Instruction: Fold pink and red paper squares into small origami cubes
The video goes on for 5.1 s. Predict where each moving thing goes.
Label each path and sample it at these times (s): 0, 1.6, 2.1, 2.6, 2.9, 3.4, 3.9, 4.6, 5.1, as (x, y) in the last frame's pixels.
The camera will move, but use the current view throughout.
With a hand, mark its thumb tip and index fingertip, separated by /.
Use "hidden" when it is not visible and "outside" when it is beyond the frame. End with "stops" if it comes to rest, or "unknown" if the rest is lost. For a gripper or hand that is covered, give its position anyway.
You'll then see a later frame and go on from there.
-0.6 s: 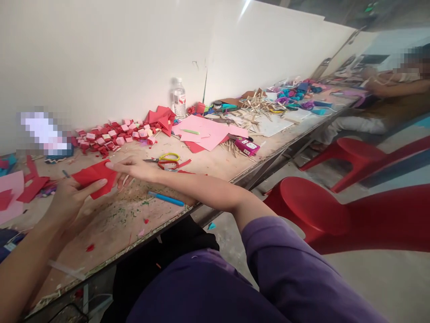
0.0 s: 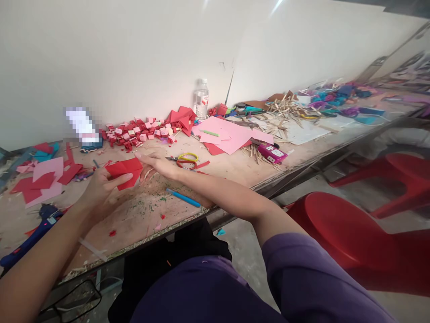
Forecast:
folded red paper: (126, 172) (125, 175) (122, 172) (124, 170) (124, 169) (122, 168) (120, 165) stops
right hand: (131, 153)/(136, 170) (126, 173)/(139, 173) (129, 159)/(141, 172) unknown

